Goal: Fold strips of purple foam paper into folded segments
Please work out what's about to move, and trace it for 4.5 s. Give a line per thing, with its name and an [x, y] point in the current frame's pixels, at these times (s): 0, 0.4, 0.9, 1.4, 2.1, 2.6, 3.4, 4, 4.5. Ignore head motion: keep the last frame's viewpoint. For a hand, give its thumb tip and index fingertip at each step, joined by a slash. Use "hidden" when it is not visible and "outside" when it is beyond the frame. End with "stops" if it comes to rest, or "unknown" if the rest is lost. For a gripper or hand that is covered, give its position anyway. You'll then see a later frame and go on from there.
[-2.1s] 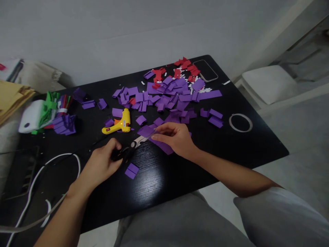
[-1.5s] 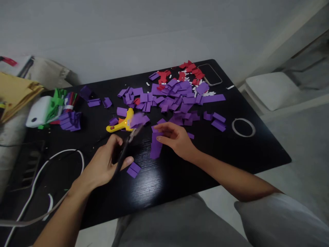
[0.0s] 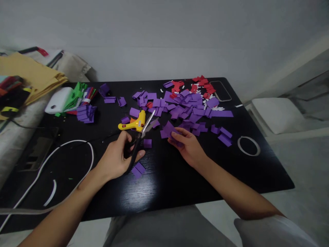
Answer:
black-handled scissors: [140, 138] [147, 144] [151, 146] [150, 147] [151, 147] [147, 143] [153, 145] stops
purple foam strip: [171, 133] [170, 133] [169, 137] [170, 136] [169, 136] [169, 136] [154, 158] [154, 158] [154, 152]
left hand: [143, 152]/[130, 146] [143, 156]/[134, 150] [144, 156]/[137, 150] [141, 156]/[136, 150] [144, 156]/[136, 156] [143, 153]/[131, 152] [152, 156]/[149, 160] [152, 153]/[151, 160] [151, 155]/[152, 144]
right hand: [171, 133]/[175, 129] [170, 135]/[174, 130] [168, 139]/[172, 133] [169, 139]/[173, 133] [168, 139]/[173, 133] [169, 138]/[171, 130] [154, 159]/[156, 150] [154, 156]/[158, 147] [154, 160]/[162, 150]

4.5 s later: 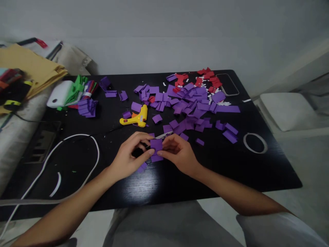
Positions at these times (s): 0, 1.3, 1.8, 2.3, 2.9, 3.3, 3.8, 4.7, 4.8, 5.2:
purple foam strip: [156, 148] [158, 149] [159, 148] [158, 151] [155, 150] [155, 149] [156, 151] [157, 150] [158, 151] [170, 134]
left hand: [153, 150]/[154, 139] [150, 147]/[149, 142] [154, 155]/[152, 142] [157, 165]/[155, 147] [152, 151]/[152, 146] [156, 154]/[153, 142] [155, 154]/[156, 150] [153, 154]/[156, 151] [154, 153]/[155, 148] [140, 145]/[136, 144]
right hand: [156, 155]/[165, 145] [160, 146]/[162, 143] [161, 145]/[163, 143] [159, 149]/[162, 147] [154, 159]/[157, 145] [156, 152]/[158, 149] [158, 154]/[158, 152] [154, 164]/[154, 150] [154, 159]/[154, 151] [166, 137]/[172, 130]

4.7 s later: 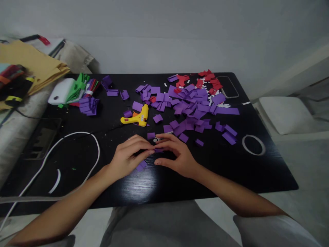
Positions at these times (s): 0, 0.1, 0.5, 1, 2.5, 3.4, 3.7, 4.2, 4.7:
purple foam strip: [158, 150] [158, 150] [170, 134] [173, 130] [172, 132] stops
left hand: [153, 153]/[156, 150] [154, 153]/[155, 148] [140, 144]/[137, 143] [142, 149]/[138, 146] [138, 149]/[132, 153] stops
right hand: [155, 163]/[154, 149] [154, 159]/[154, 151] [167, 137]/[172, 130] [173, 131]/[181, 130] [171, 134]/[175, 132] [171, 135]/[175, 133] stops

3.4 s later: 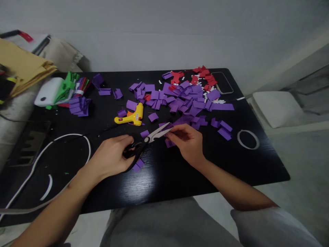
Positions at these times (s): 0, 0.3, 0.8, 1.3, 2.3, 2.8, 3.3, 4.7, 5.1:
black-handled scissors: [145, 141] [146, 140] [146, 140] [146, 140] [146, 140] [146, 140] [146, 139] [151, 154] [143, 156]
purple foam strip: [168, 131] [167, 131] [167, 131] [167, 131] [167, 132] [167, 132] [166, 132] [161, 137] [154, 146]
left hand: [137, 150]/[129, 153] [136, 150]/[130, 153] [136, 150]/[130, 153] [136, 150]/[130, 153] [134, 150]/[129, 154] [135, 149]/[129, 153] [135, 149]/[129, 153] [136, 159]/[138, 154] [141, 140]/[145, 141]
right hand: [166, 133]/[170, 132] [165, 134]/[170, 132] [165, 135]/[169, 133] [165, 136]/[169, 132] [165, 135]/[169, 133] [164, 135]/[168, 133] [164, 135]/[169, 133] [166, 132]/[160, 132] [155, 152]/[155, 136]

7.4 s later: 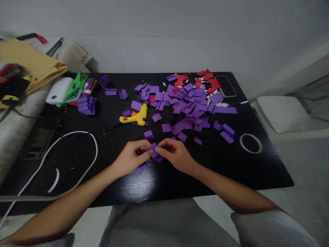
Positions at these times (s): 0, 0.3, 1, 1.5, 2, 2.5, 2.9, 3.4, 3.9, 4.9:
yellow glue gun: [138, 117] [138, 117] [138, 117] [138, 117] [138, 117] [138, 121] [137, 123] [118, 118] [131, 131] [137, 137]
purple foam strip: [155, 151] [156, 150] [154, 146] [153, 145] [155, 143] [157, 140] [165, 131] [168, 125] [166, 129] [164, 132]
left hand: [155, 151]/[151, 155] [156, 151]/[151, 155] [153, 143]/[147, 151] [154, 146]/[148, 155] [136, 130]/[139, 126] [133, 129]/[135, 116] [131, 130]/[134, 120] [125, 125]/[122, 120] [136, 137]/[134, 136] [142, 142]/[137, 143]
right hand: [153, 150]/[156, 151] [154, 148]/[158, 150] [154, 152]/[158, 144] [153, 153]/[156, 149] [156, 148]/[160, 143] [159, 144]/[162, 139] [165, 135]/[168, 131] [172, 127]/[175, 124] [167, 133]/[170, 128] [164, 136]/[165, 131]

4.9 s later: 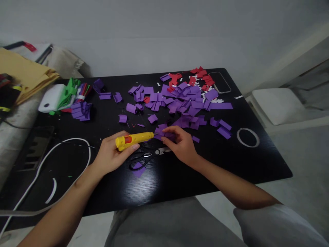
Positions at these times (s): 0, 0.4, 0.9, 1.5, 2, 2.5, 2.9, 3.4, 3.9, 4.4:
yellow glue gun: [133, 140] [134, 140] [137, 142] [137, 142] [138, 142] [130, 133] stops
purple foam strip: [161, 132] [161, 131] [161, 131] [161, 131] [162, 135] [172, 119] [177, 114] [178, 111] [174, 116] [166, 125]
small purple foam piece: [145, 137] [145, 137] [145, 137] [145, 137] [145, 137] [145, 137] [145, 137] [152, 138] [159, 140] [149, 139]
left hand: [138, 144]/[134, 146] [139, 145]/[131, 149] [141, 147]/[136, 148] [141, 147]/[137, 147] [142, 147]/[135, 149] [129, 137]/[130, 132] [122, 141]/[128, 129] [164, 132]/[164, 130] [153, 142]/[160, 138] [144, 139]/[145, 139]
right hand: [161, 137]/[162, 132] [162, 136]/[164, 130] [162, 137]/[163, 131] [162, 138]/[162, 131] [161, 140]/[159, 134] [173, 124]/[177, 117] [177, 119]/[183, 113] [179, 118]/[184, 112] [175, 122]/[179, 116] [166, 130]/[170, 123]

